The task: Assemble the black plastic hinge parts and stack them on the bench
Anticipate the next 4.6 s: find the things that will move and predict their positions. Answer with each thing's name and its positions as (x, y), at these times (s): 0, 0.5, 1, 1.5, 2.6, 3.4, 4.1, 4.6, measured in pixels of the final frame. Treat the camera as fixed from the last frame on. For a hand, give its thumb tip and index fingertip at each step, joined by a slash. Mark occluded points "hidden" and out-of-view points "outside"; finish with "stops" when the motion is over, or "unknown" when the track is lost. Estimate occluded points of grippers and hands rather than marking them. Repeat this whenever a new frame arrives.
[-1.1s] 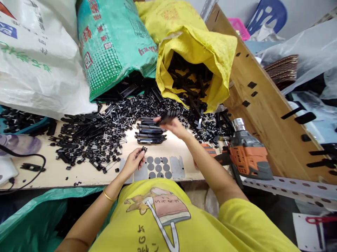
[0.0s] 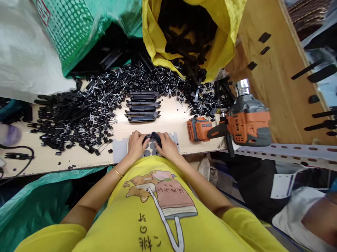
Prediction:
black plastic hinge channel body: (157, 139) (157, 137) (157, 136) (158, 136) (158, 137) (158, 135) (155, 139) (147, 136)
short black plastic hinge link: (146, 139) (149, 136) (149, 136) (151, 135) (152, 136) (154, 134) (141, 132) (139, 141)
left hand: (148, 138)/(146, 135) (151, 137)/(150, 131) (152, 138)/(152, 131) (152, 137)/(153, 132) (155, 136)/(156, 131) (154, 136)/(156, 130) (146, 139)/(148, 129) (157, 143)/(166, 143)
right hand: (157, 144)/(157, 134) (156, 140)/(156, 131) (157, 141)/(156, 131) (158, 141)/(156, 131) (158, 142)/(156, 131) (157, 142)/(156, 131) (192, 91)/(199, 82) (188, 115)/(187, 108)

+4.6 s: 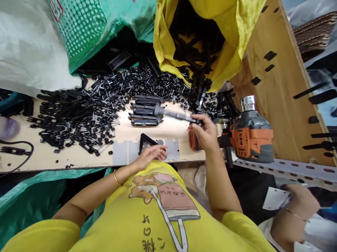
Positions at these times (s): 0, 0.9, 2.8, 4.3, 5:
black plastic hinge channel body: (150, 140) (156, 143) (156, 140) (149, 132) (146, 129)
short black plastic hinge link: (141, 145) (142, 136) hidden hidden (136, 137)
forked black plastic hinge arm: (179, 116) (196, 138) (181, 135) (174, 134) (174, 134)
left hand: (160, 149)/(168, 149) (155, 145)/(158, 143) (150, 142)/(156, 134) (140, 133)/(146, 128) (119, 116)/(119, 113)
right hand: (193, 123)/(192, 116) (185, 135)/(184, 136) (166, 135)/(164, 140) (176, 102)/(175, 99) (165, 132)/(161, 131)

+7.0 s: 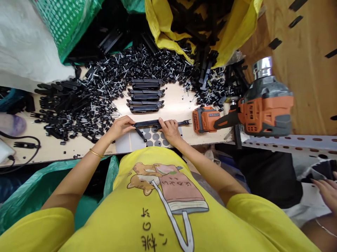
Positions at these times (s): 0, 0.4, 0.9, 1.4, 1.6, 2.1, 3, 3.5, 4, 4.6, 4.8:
black plastic hinge channel body: (147, 124) (147, 125) (147, 125) (146, 124) (151, 124) (152, 123) (151, 143) (165, 151) (165, 142) (165, 140) (171, 149)
short black plastic hinge link: (141, 134) (142, 136) (135, 132) (136, 135) hidden hidden hidden (146, 153) (145, 144) hidden hidden
left hand: (136, 127)/(134, 124) (136, 131)/(128, 119) (139, 138)/(132, 122) (133, 128)/(131, 115) (147, 127)/(149, 117) (149, 126)/(151, 119) (140, 143)/(153, 133) (160, 162)/(155, 149) (156, 151)/(160, 139) (171, 155)/(168, 126) (178, 164)/(171, 132)
right hand: (161, 128)/(158, 119) (161, 132)/(159, 120) (144, 128)/(133, 123) (148, 133)/(138, 125) (161, 132)/(159, 120) (164, 129)/(157, 122) (160, 151)/(164, 144) (162, 169)/(174, 164) (163, 160)/(171, 159) (185, 115)/(163, 113) (171, 116)/(154, 113)

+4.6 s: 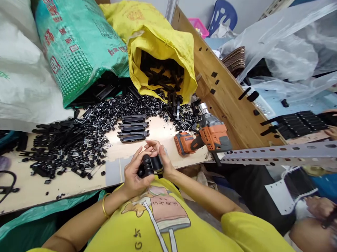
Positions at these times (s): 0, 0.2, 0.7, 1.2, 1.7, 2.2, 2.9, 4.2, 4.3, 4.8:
black plastic hinge channel body: (151, 165) (156, 172) (137, 149) stops
black plastic hinge channel body: hidden hidden hidden hidden hidden (154, 134) (154, 162) (149, 164) stops
left hand: (155, 177)/(152, 153) (162, 185)/(153, 158) (149, 156)/(149, 145) (147, 151)/(145, 135) (149, 153)/(143, 135) (80, 141)/(75, 140) (139, 166)/(139, 160) (144, 165)/(142, 159) (144, 165)/(142, 159) (145, 163)/(144, 157)
right hand: (163, 143)/(148, 143) (155, 145)/(142, 143) (169, 144)/(170, 142) (151, 122)/(151, 120) (139, 102)/(140, 99) (165, 129)/(164, 131) (150, 166)/(150, 156) (153, 169)/(146, 158) stops

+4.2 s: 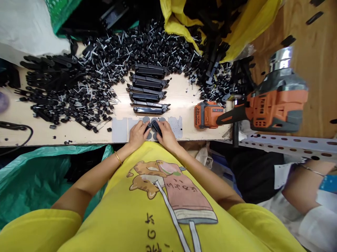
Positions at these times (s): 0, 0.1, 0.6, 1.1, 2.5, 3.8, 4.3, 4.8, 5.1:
short black plastic hinge link: (147, 127) (148, 127) (150, 124) (151, 125) hidden (157, 150) (163, 155) (161, 157) (160, 158)
forked black plastic hinge arm: hidden hidden hidden hidden (215, 24) (186, 114) (185, 98) (185, 105) (186, 108)
left hand: (150, 128)/(149, 122) (150, 128)/(149, 122) (152, 126)/(152, 120) (152, 125)/(154, 119) (147, 129)/(151, 127) (170, 131)/(163, 126) (164, 136)/(162, 131) (159, 136)/(159, 131) (159, 138)/(160, 132)
right hand: (159, 134)/(154, 121) (159, 134)/(153, 121) (160, 134)/(155, 120) (159, 134)/(155, 119) (215, 38)/(212, 33) (176, 119)/(167, 118) (174, 109)/(169, 114) (174, 113)/(172, 119) (175, 116)/(173, 121)

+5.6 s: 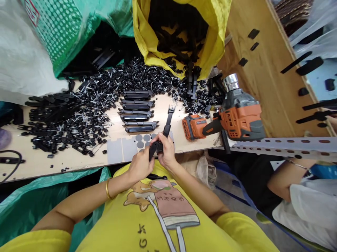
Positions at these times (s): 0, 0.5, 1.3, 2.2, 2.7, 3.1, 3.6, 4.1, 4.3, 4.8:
black plastic hinge channel body: (153, 150) (153, 146) (149, 143) (150, 142) (141, 138) stops
short black plastic hinge link: (157, 177) (148, 171) hidden hidden hidden (131, 146) stops
forked black plastic hinge arm: (167, 126) (171, 128) (169, 138) (170, 136) (166, 140) (166, 140) (166, 140) (167, 139) stops
metal pin with black cap: hidden hidden hidden hidden hidden (109, 129) (122, 131) (126, 134) hidden hidden
left hand: (152, 157)/(152, 150) (149, 152)/(152, 144) (146, 144)/(150, 137) (149, 145)/(152, 136) (136, 149)/(140, 144) (108, 133)/(108, 130) (124, 133)/(122, 129) (126, 136)/(128, 133) (128, 140)/(129, 136) (131, 137)/(129, 136)
right hand: (158, 133)/(156, 141) (161, 131)/(158, 137) (152, 148)/(152, 138) (153, 147)/(154, 139) (173, 95)/(172, 93) (175, 96)/(171, 95) (161, 134)/(160, 133) (153, 139)/(152, 138) stops

